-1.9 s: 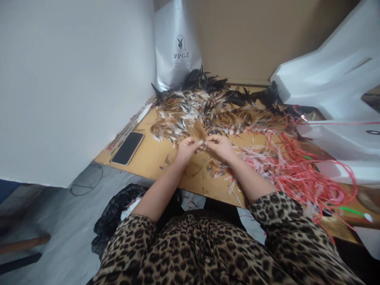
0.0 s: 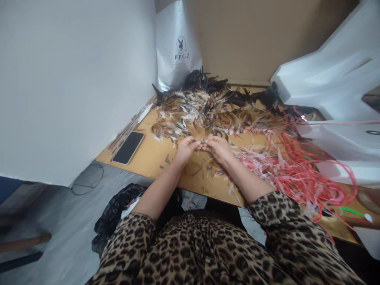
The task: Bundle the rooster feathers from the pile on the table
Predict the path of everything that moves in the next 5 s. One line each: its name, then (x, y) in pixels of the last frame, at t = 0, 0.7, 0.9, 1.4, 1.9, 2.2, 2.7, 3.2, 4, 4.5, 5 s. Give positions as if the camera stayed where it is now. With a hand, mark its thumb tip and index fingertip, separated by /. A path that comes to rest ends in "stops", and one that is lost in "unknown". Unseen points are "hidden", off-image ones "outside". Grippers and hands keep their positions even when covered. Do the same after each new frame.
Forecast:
tied bundle of brown rooster feathers: (199, 134) (199, 133) (200, 134) (202, 132) (202, 131) (224, 116) (234, 119) stops
left hand: (202, 142)/(199, 142) (203, 141)/(198, 144) (203, 142)/(198, 147) (204, 144)/(200, 144) (205, 144)/(201, 144) (203, 141)/(200, 138) (197, 139)/(197, 136) (196, 138)/(195, 136) (180, 132)/(179, 130) (182, 134)/(181, 132) (188, 135)/(187, 134)
right hand: (204, 141)/(208, 142) (200, 143)/(205, 144) (200, 145)/(206, 146) (204, 141)/(208, 142) (205, 141)/(208, 144) (229, 125)/(232, 130) (237, 127)/(239, 130) (240, 122)/(240, 121) (201, 138)/(200, 140) (191, 144)/(194, 144) (193, 136)/(194, 139)

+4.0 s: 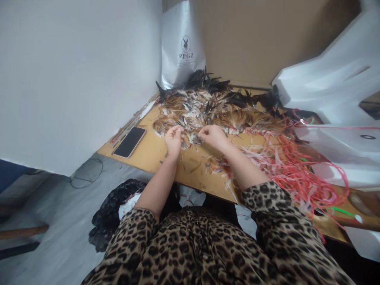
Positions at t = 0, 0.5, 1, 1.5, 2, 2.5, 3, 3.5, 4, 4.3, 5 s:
loose bunch of brown, white and dark feathers: hidden (191, 136) (193, 132) (192, 130) (193, 130) (192, 130) (193, 130) (194, 129) (193, 129) (183, 128) (171, 127)
left hand: (181, 128)/(180, 127) (183, 130)/(182, 129) (188, 132)/(188, 131) (192, 135)/(190, 133) (193, 136)/(190, 132) (193, 136)/(191, 133) (194, 137)/(193, 136) (195, 138)/(194, 138) (194, 139)/(195, 139) (186, 133)/(187, 134) (174, 130)/(173, 131)
right hand: (201, 135)/(200, 137) (191, 141)/(194, 142) (193, 133)/(195, 136) (194, 132)/(195, 133) (193, 133)/(195, 135) (193, 133)/(195, 135) (193, 132)/(195, 133) (193, 133)/(198, 136) (191, 134)/(196, 137) (191, 134)/(191, 134) (190, 141)/(189, 142)

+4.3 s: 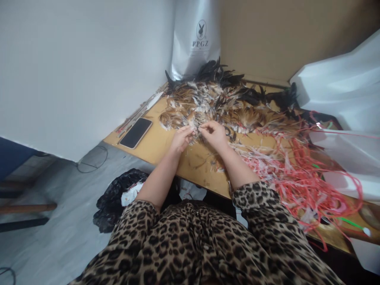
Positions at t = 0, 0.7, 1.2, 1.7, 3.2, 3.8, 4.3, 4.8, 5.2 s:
loose bunch of brown, white and dark feathers: (192, 123) (179, 120) (177, 121) (176, 121) (192, 126) (194, 126) (195, 124) (193, 125) (189, 122)
left hand: (195, 129)/(195, 129) (182, 124)/(181, 125) (179, 125)/(178, 124) (179, 125)/(178, 125) (194, 132)/(194, 132) (197, 133)/(196, 133) (198, 134)/(197, 133) (196, 133)/(195, 133) (193, 126)/(193, 127)
right hand: (200, 130)/(200, 130) (197, 137)/(197, 138) (191, 145)/(196, 142) (196, 141)/(195, 143) (194, 133)/(196, 133) (197, 130)/(199, 132) (198, 130)/(199, 132) (198, 129)/(197, 131) (196, 138)/(196, 139)

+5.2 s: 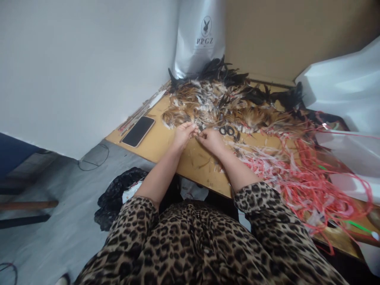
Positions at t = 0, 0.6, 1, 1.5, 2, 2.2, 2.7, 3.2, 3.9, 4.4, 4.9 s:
loose bunch of brown, white and dark feathers: (193, 120) (196, 119) (202, 121) (201, 121) (194, 117) (193, 116) (194, 116) (194, 117) (196, 118) (201, 119) (201, 118)
left hand: (197, 125)/(196, 126) (199, 123)/(199, 124) (204, 127)/(204, 128) (205, 129)/(204, 130) (195, 122)/(195, 123) (196, 122)/(196, 123) (196, 121)/(195, 123) (196, 122)/(196, 123) (198, 124)/(199, 125) (202, 127)/(201, 128) (202, 127)/(200, 127)
right hand: (200, 137)/(200, 138) (207, 125)/(208, 127) (205, 126)/(206, 127) (204, 126)/(205, 127) (203, 134)/(201, 134) (204, 133)/(203, 135) (202, 133)/(201, 134) (201, 133)/(202, 134) (206, 124)/(210, 126) (203, 127)/(204, 127) (203, 125)/(203, 126)

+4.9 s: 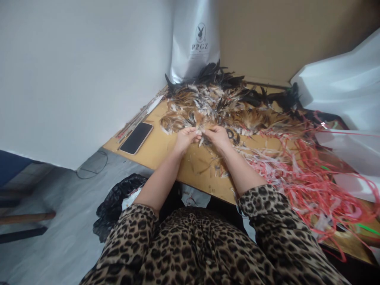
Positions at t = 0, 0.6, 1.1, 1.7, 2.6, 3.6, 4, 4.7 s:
loose bunch of brown, white and dark feathers: (199, 123) (201, 124) (201, 123) (195, 122) (195, 122) (205, 116) stops
left hand: (200, 132)/(199, 132) (204, 134)/(203, 136) (203, 133)/(202, 135) (199, 129)/(198, 132) (197, 130)/(197, 130) (206, 126)/(205, 125) (205, 128)/(206, 127) (206, 125)/(205, 125)
right hand: (202, 130)/(202, 130) (202, 131)/(203, 132) (203, 130)/(203, 131) (202, 140)/(204, 142) (215, 123)/(216, 128) (228, 119)/(228, 122) (222, 123)/(222, 124) (223, 120)/(224, 122)

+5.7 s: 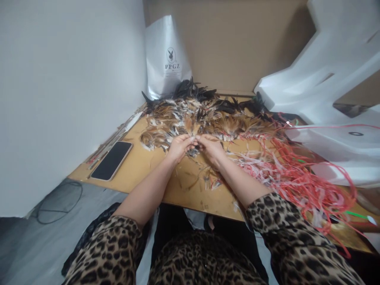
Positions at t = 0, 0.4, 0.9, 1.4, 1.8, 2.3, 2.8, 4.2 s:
right hand: (197, 137)/(199, 141) (200, 135)/(202, 137) (198, 136)/(200, 139) (207, 131)/(205, 132) (201, 134)/(199, 138) (198, 137)/(201, 142) stops

